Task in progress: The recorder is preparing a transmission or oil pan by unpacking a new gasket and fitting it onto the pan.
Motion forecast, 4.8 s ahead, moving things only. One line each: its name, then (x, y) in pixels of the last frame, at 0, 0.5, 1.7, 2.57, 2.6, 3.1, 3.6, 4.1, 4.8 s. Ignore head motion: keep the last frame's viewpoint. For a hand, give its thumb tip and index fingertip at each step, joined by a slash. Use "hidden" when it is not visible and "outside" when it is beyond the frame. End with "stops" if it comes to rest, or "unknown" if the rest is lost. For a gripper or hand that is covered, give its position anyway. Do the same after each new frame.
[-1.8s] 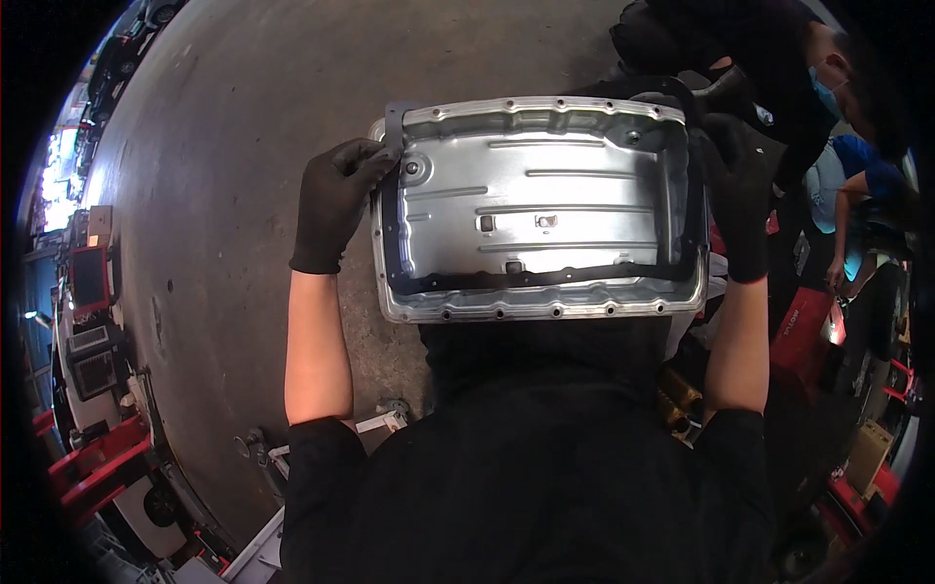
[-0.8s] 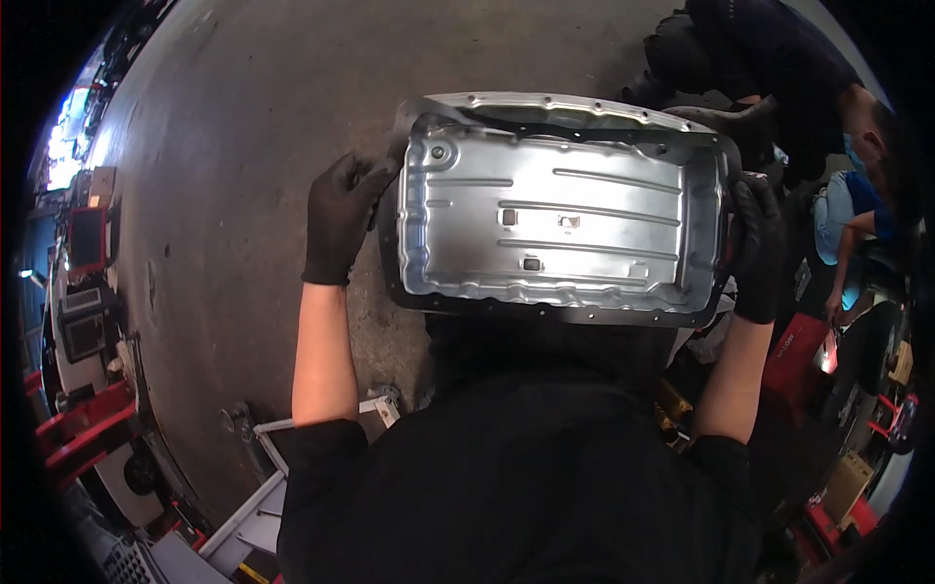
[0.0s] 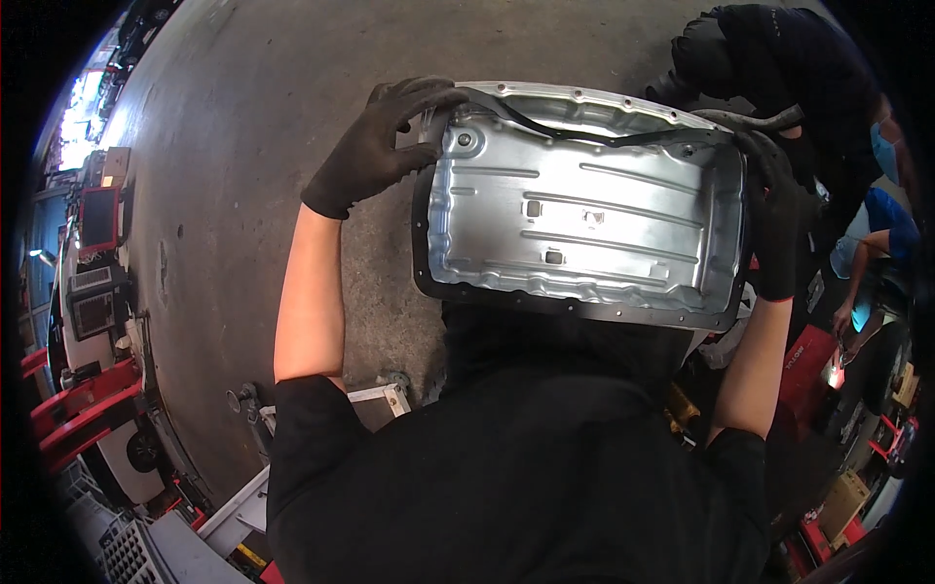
black rubber pan gasket: (567, 307) (572, 309) (563, 303) (576, 300) (574, 300) (561, 314) (639, 367) (857, 437) (647, 139)
left hand: (441, 155)/(458, 93) (435, 153)/(443, 113) (433, 104)/(440, 75) (426, 97)/(429, 91) (425, 97)/(427, 96) (397, 106)/(418, 101) (568, 120)/(563, 69) (624, 358)/(669, 310) (401, 111)/(412, 120)
right hand: (757, 172)/(743, 132) (756, 179)/(747, 149) (754, 156)/(752, 135) (759, 153)/(760, 135) (762, 152)/(765, 135) (461, 151)/(494, 29) (834, 246)/(781, 5) unknown

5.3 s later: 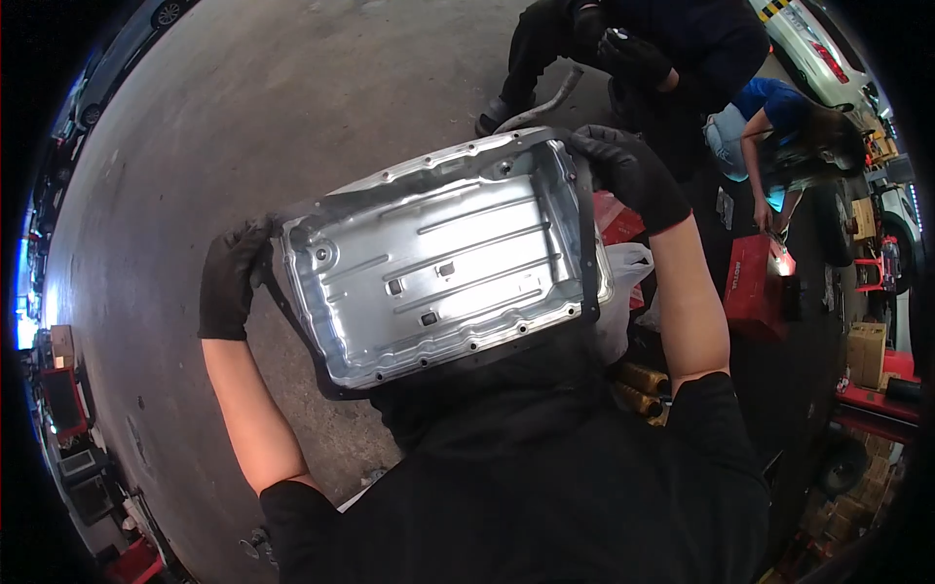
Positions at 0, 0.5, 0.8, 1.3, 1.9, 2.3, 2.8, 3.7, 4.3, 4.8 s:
black rubber pan gasket: (475, 358) (453, 299) (410, 185) (466, 329) (371, 355) (372, 355) (349, 383) (338, 388) stops
left hand: (264, 221)/(278, 235) (235, 402)/(248, 392) (156, 362)/(174, 354) (289, 224)/(292, 231) (285, 214)/(289, 219) (286, 212)/(289, 220) (282, 212)/(287, 220) (276, 231)/(283, 230) (268, 241)/(274, 238) (274, 232)/(282, 229)
right hand: (584, 133)/(570, 140) (679, 234)/(673, 223) (718, 173)/(712, 160) (587, 145)/(582, 143) (393, 343)/(386, 328) (407, 340)/(404, 330) (370, 371)/(366, 360) (381, 396)/(371, 380) (390, 398)/(368, 388) (388, 396)/(378, 386)

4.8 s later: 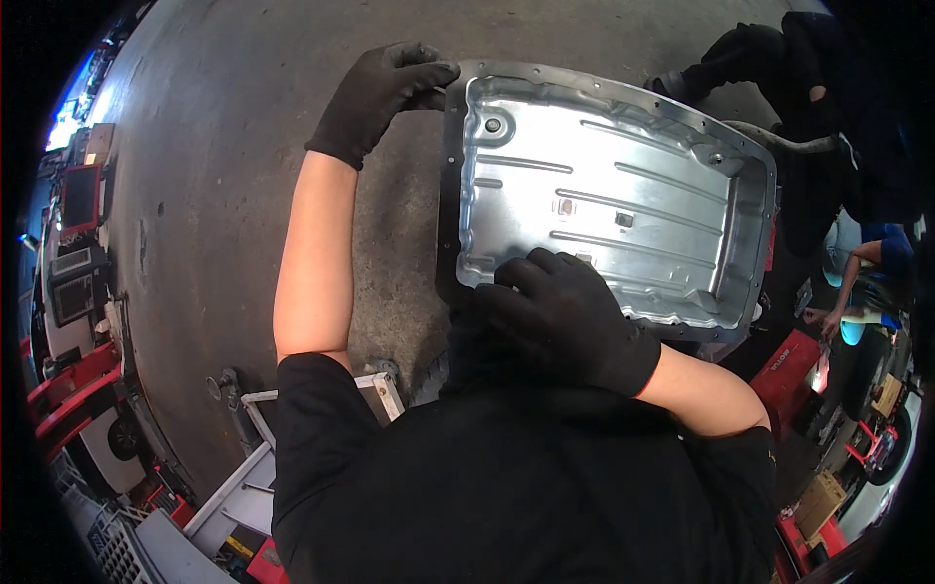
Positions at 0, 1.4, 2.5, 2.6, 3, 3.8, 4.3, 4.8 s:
black rubber pan gasket: (453, 291) (569, 288) (813, 273) (807, 258) (749, 204) (730, 181) stops
silver metal transmission pan: (608, 204) (608, 204) (608, 204) (608, 204) (608, 204) (580, 194) (594, 196) (587, 194)
left hand: (445, 68)/(450, 71) (443, 60)/(429, 58) (670, 20)/(651, 15) (609, 10)/(594, 6) (535, 21)/(527, 15) (478, 28)/(468, 46) (394, 30)/(424, 50) (361, 105)/(411, 110)
right hand: (503, 320)/(499, 304) (769, 237)/(775, 223) (830, 271)/(827, 268) (826, 249)/(822, 243) (795, 196)/(798, 189) (711, 251)/(713, 240) (755, 227)/(726, 207) (757, 221)/(719, 207)

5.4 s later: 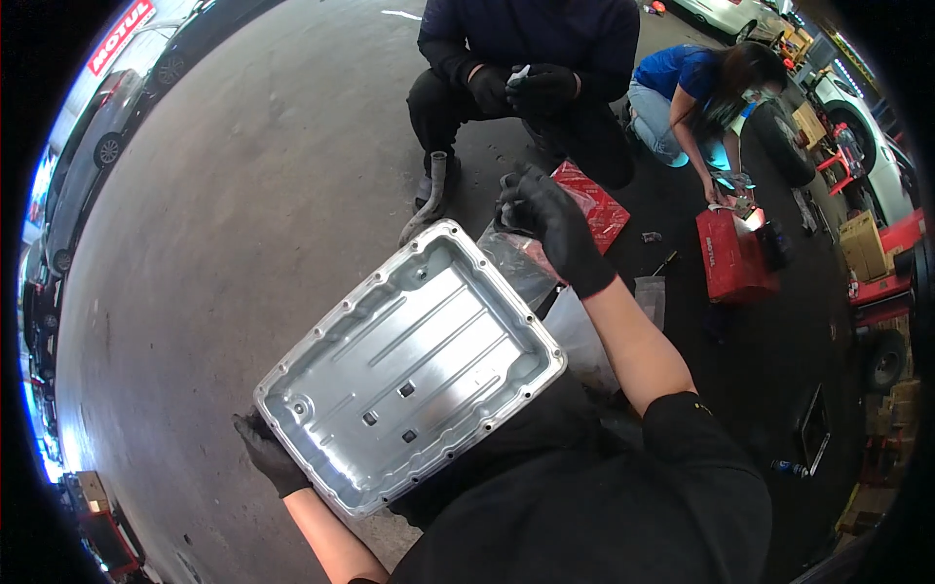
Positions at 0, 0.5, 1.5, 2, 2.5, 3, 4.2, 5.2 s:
left hand: (236, 419)/(263, 399) (226, 421)/(251, 400) (244, 411)/(244, 393) (263, 405)/(256, 389) stops
right hand: (527, 193)/(509, 181) (523, 138)/(528, 110) (509, 233)/(501, 225) (495, 285)/(489, 275) (498, 292)/(492, 283) (499, 294)/(492, 286) (492, 281)/(485, 270) (528, 229)/(549, 198)

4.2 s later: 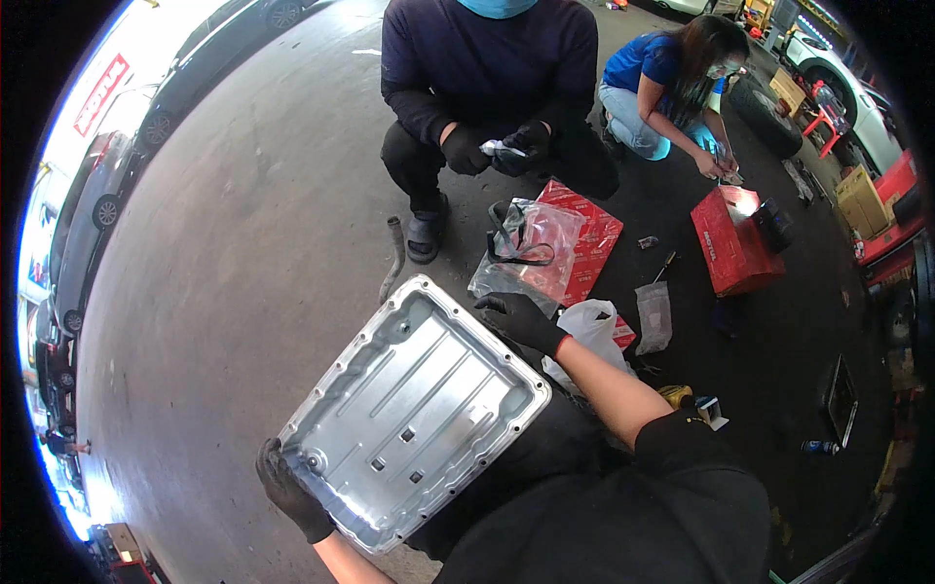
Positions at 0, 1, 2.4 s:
right hand: (486, 316)/(479, 306) (511, 263)/(527, 228) (454, 245)/(462, 213)

